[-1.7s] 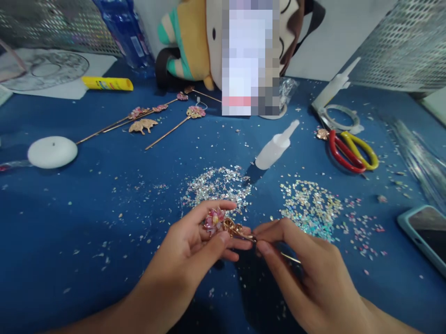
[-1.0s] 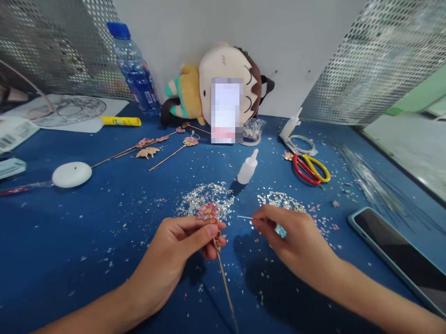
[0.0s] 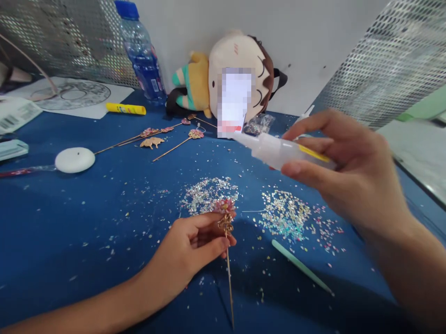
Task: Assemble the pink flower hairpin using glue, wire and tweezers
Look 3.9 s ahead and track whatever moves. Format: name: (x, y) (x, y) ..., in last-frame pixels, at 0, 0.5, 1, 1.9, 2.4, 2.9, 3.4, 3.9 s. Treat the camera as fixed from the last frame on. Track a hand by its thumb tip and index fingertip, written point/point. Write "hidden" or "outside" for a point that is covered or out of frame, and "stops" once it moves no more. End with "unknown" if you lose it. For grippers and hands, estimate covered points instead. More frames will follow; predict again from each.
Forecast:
gold hairpin with pink flower: (227, 243) (226, 234) (220, 232) (218, 228) (223, 233) stops
white glue bottle with yellow label: (286, 154) (284, 163) (269, 177) (268, 214) (269, 166) (259, 170) (251, 172) (250, 173)
left hand: (238, 237)/(238, 226) (237, 235)/(231, 219) (234, 227)/(227, 212) (238, 215)/(223, 205) (245, 222)/(234, 217) (243, 225)/(229, 215) (246, 227)/(227, 214) (244, 227)/(224, 216)
right hand: (270, 166)/(280, 146) (262, 187)/(274, 167) (235, 195)/(260, 180) (253, 199)/(244, 192) (254, 170)/(265, 168) (242, 169)/(262, 173) (227, 171)/(257, 174) (238, 154)/(252, 174)

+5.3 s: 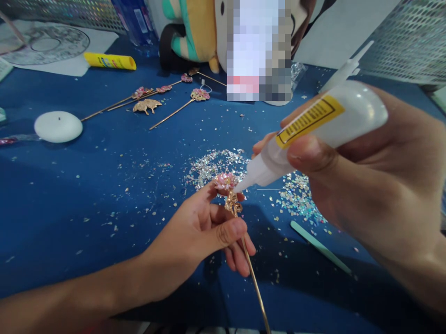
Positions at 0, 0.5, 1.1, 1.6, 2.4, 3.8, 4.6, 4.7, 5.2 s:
gold hairpin with pink flower: (236, 219) (237, 219) (236, 218) (236, 217) (233, 213) (246, 221) (246, 224) (245, 224) (228, 213)
white glue bottle with yellow label: (315, 129) hidden hidden hidden (330, 140) (282, 148) stops
left hand: (277, 219)/(243, 204) (275, 219)/(243, 202) (278, 215)/(244, 202) (280, 216)/(245, 195) (266, 209)/(232, 189) (282, 222)/(254, 217) (279, 238)/(268, 232) (276, 238)/(266, 229) (254, 219)/(248, 212)

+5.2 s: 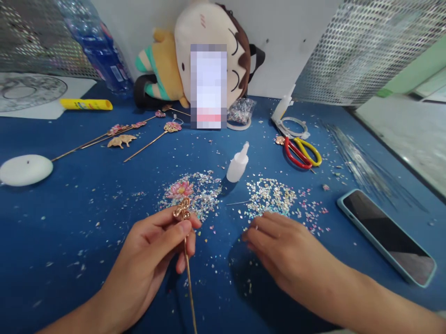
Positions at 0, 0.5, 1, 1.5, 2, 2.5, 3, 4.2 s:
gold hairpin with pink flower: (184, 228) (191, 231) (196, 235) (201, 235) (204, 241) (211, 265) hidden (194, 238)
mint green tweezers: (275, 243) (275, 242) (267, 237) (272, 233) hidden hidden hidden (281, 241)
left hand: (207, 230)/(202, 225) (206, 230)/(203, 229) (208, 227)/(209, 236) (213, 233)/(215, 243) (216, 235)/(217, 260) (221, 269)/(218, 293) unknown
right hand: (254, 234)/(253, 253) (277, 238)/(281, 247) (273, 236)/(276, 246) (289, 246)/(279, 252) (256, 244)/(238, 236) (233, 247)/(237, 259) (236, 240)/(236, 251) (298, 242)/(290, 257)

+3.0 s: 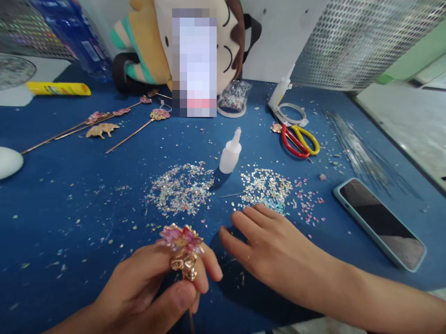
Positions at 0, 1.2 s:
right hand: (228, 234)/(228, 245) (294, 233)/(285, 248)

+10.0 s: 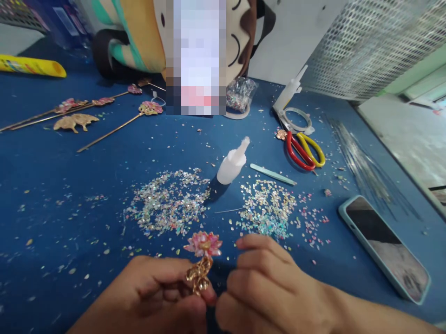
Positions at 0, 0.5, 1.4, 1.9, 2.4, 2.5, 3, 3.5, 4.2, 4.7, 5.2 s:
gold hairpin with pink flower: hidden hidden (189, 273) (189, 269) (195, 274) (196, 275) (199, 275) stops
right hand: (232, 289)/(217, 303) outside (218, 306)/(194, 294) (213, 277)/(206, 288) (217, 253)/(209, 264) (218, 254)/(210, 265) (214, 260)/(207, 267) (215, 261)/(204, 265) (217, 260)/(203, 269) (216, 259)/(202, 266) (217, 262)/(204, 265)

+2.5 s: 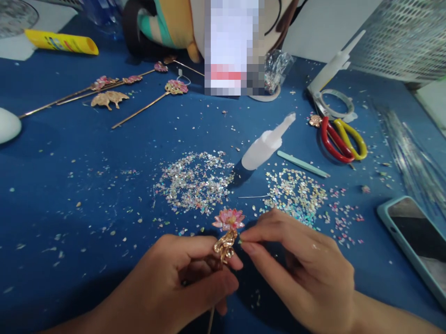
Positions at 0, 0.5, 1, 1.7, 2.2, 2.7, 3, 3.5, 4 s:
left hand: (255, 252)/(248, 248) (242, 283)/(233, 292) (242, 282)/(226, 307) (238, 278)/(231, 303) (236, 277)/(224, 307) (240, 257)/(237, 277) (240, 267)/(232, 292) (232, 278)/(223, 306) (232, 281)/(226, 305)
right hand: (248, 238)/(241, 247) (245, 243)/(237, 248) (245, 244)/(235, 247) (247, 244)/(233, 250) (246, 242)/(232, 247) (247, 245)/(234, 246) (245, 242)/(232, 245) (246, 243)/(236, 252) (251, 244)/(241, 250)

